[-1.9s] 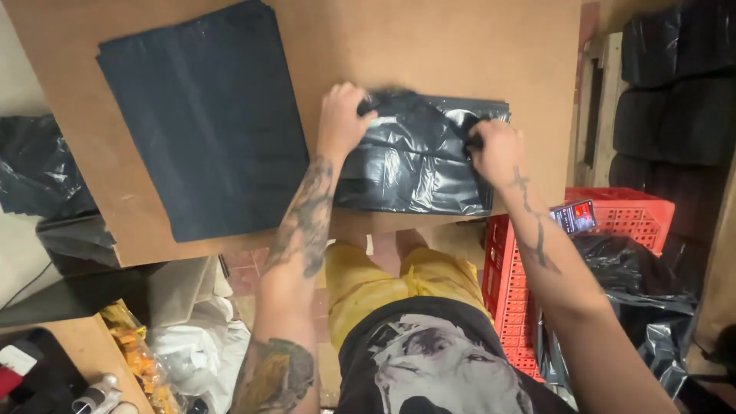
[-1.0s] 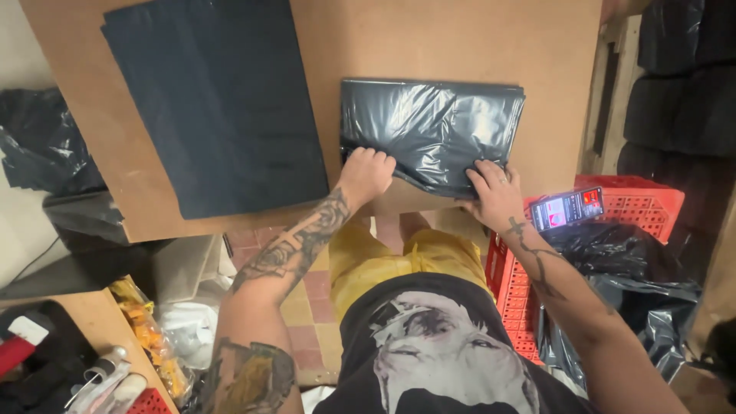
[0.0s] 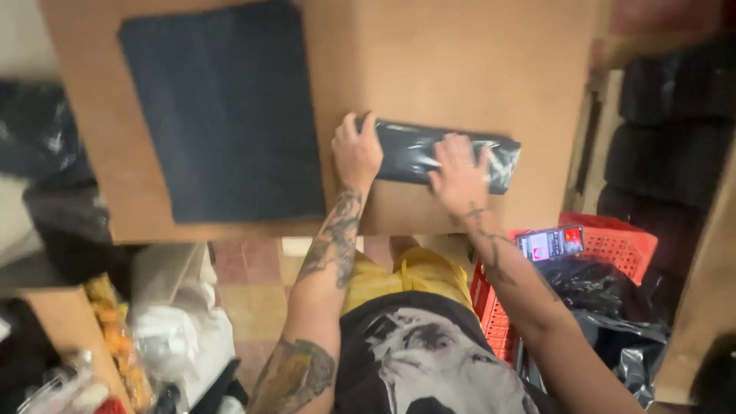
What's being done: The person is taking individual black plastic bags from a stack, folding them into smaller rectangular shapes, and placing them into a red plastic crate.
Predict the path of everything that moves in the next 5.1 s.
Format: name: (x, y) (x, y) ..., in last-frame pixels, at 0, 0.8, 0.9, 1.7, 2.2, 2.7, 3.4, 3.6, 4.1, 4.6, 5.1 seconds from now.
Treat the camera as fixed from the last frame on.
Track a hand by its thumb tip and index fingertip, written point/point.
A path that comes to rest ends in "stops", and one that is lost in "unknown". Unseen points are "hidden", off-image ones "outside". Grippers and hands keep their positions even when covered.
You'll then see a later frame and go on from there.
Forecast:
black plastic bag: (437, 156) (420, 149) (420, 149) (420, 149) (420, 149) (420, 149) (420, 149) (420, 149) (420, 149) (431, 155) (413, 236)
black plastic bag: (228, 115) (201, 103) (192, 103) (179, 127) (178, 127) (158, 126) (165, 115) (178, 120) (273, 158) (451, 148) (450, 251)
left hand: (372, 130)/(373, 116) (176, 73)/(149, 78) (167, 76)/(158, 82) (154, 154)/(164, 146) (214, 171)/(214, 165) (154, 128)/(144, 114) (155, 86)/(146, 102) (172, 132)/(152, 87) (248, 152)/(237, 134) (374, 140)/(340, 129) (385, 206)/(359, 188)
right hand: (433, 172)/(438, 144) (273, 61)/(304, 40) (272, 60)/(291, 55) (315, 170)/(297, 153) (269, 178)/(257, 159) (280, 130)/(291, 116) (255, 129)/(261, 92) (295, 133)/(298, 94) (386, 165)/(418, 154) (493, 151)/(518, 138) (468, 260)/(473, 250)

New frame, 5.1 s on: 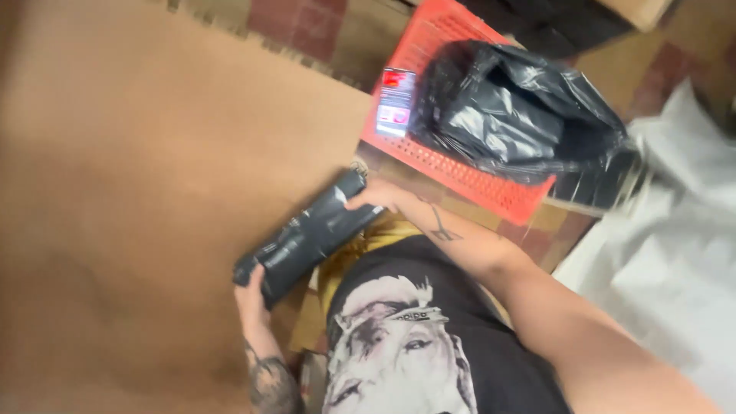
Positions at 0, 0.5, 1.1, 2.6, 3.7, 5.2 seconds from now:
black plastic bag: (306, 239) (533, 218) (531, 103) hidden hidden hidden
black plastic bag: (301, 233) (538, 211) (535, 94) hidden hidden hidden
left hand: (263, 257)/(251, 264) (522, 172)/(502, 142) (496, 55)/(463, 49) (474, 25)/(462, 40) (399, 127)/(380, 114) (381, 235)/(381, 234)
right hand: (336, 207)/(350, 186) (580, 240)/(582, 237) (575, 108)/(587, 100) (472, 81)/(471, 53) (516, 217)/(516, 211) (544, 229)/(541, 226)

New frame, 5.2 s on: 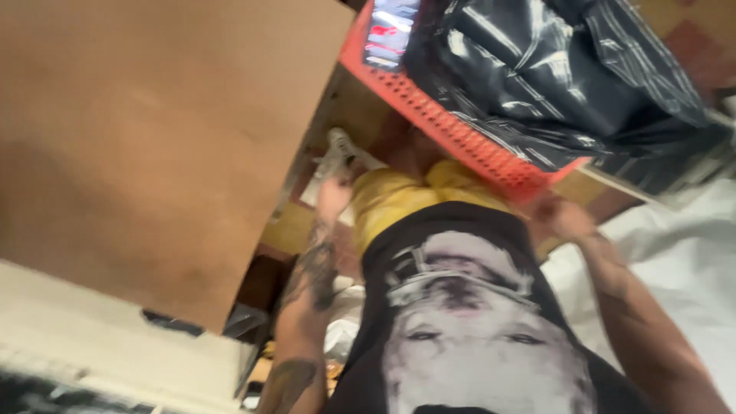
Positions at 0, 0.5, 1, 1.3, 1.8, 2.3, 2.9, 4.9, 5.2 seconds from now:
large open black plastic sack: (552, 69) (552, 69) (554, 70) (576, 76) (579, 101) (588, 100) (557, 86) hidden outside
black plastic bag: hidden hidden hidden hidden hidden hidden hidden (11, 170) (37, 242)
left hand: (350, 184)/(353, 182) (343, 244)/(344, 238) outside outside (523, 4)/(525, 1) outside/(531, 39) (512, 70)/(547, 26) outside (54, 256)/(63, 250)
right hand: (541, 217)/(541, 212) (504, 198)/(503, 193) (667, 115)/(675, 108) (722, 143)/(723, 138) (708, 164)/(707, 157) (732, 155)/(679, 178) (574, 122)/(609, 78) outside (118, 87)/(134, 77)

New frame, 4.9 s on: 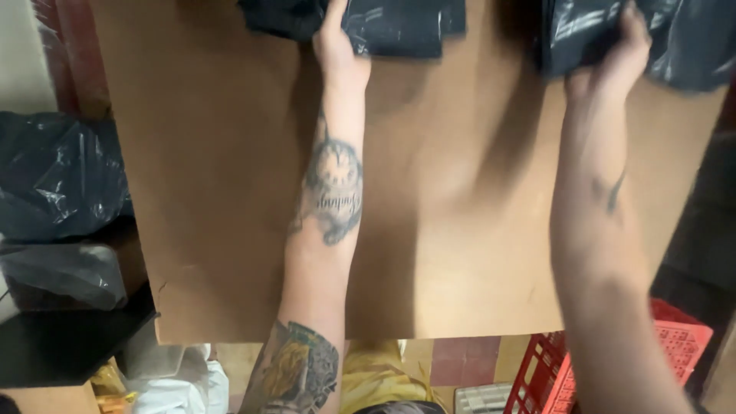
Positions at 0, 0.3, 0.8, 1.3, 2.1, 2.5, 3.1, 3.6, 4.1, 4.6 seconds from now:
black plastic bag: (362, 23) (338, 138) (336, 275) (346, 271) (344, 315) (365, 386) (341, 256) (349, 207) (350, 211) (354, 199)
black plastic bag: (638, 40) (628, 155) (578, 196) stops
left hand: outside (325, 169)/(322, 164) (338, 322)/(327, 319) (367, 333)/(367, 330) (345, 352)/(335, 339) (263, 404)/(251, 410) (243, 281)/(245, 276) (265, 189)/(236, 177) (275, 180)/(250, 179) (282, 163)/(273, 149)
right hand: (626, 28)/(626, 13) (588, 208)/(581, 205) (438, 336)/(437, 328) (432, 333)/(439, 330) (416, 367)/(402, 359) outside (453, 225)/(455, 206) (424, 142)/(440, 135) (405, 156)/(419, 138) (410, 157)/(427, 134)

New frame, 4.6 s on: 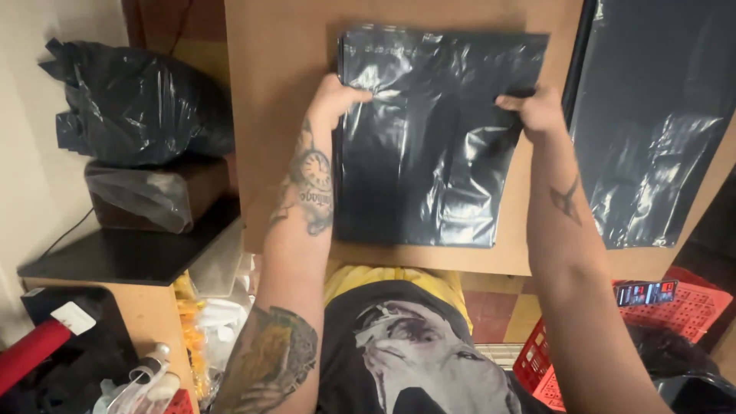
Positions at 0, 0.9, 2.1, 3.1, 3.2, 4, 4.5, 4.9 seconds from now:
black plastic bag: (431, 138) (431, 163) (429, 105) (438, 142) (438, 139) (428, 145) (444, 160) (465, 231)
left hand: (375, 99)/(365, 86) (353, 123)/(360, 126) (376, 40)/(371, 29) (391, 117)/(400, 113) (447, 116)/(455, 92) (425, 192)/(426, 183) (394, 196)/(397, 190) (399, 247)/(392, 237)
right hand: (488, 102)/(504, 82) (527, 154)/(525, 152) (497, 56)/(514, 55) (488, 164)/(476, 135) (457, 118)/(461, 92) (450, 217)/(452, 194) (501, 194)/(494, 184) (525, 241)/(532, 230)

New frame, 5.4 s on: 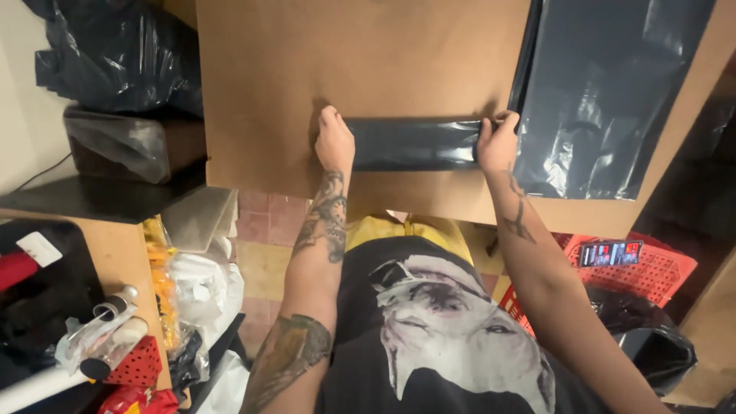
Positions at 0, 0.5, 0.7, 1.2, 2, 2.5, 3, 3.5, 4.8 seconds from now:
black plastic bag: (414, 144) (422, 148) (414, 151) (409, 151) (350, 122) (348, 116) stops
black plastic bag: (604, 98) (604, 98) (604, 98) (604, 98) (604, 98) (604, 98) (691, 67) (703, 53) outside
left hand: (337, 117)/(335, 113) (340, 120)/(336, 111) (339, 119)/(336, 110) (372, 148)/(363, 119) (406, 127)/(395, 100) (570, 216)/(609, 190) (573, 190)/(607, 165) (595, 181)/(600, 172) (685, 359)/(663, 347)
right hand: (488, 123)/(501, 120) (375, 157)/(366, 133) (414, 154)/(430, 119) (453, 165)/(476, 141) (506, 286)/(506, 282) (543, 311)/(535, 305) (549, 312)/(541, 307) (579, 251)/(570, 238) outside

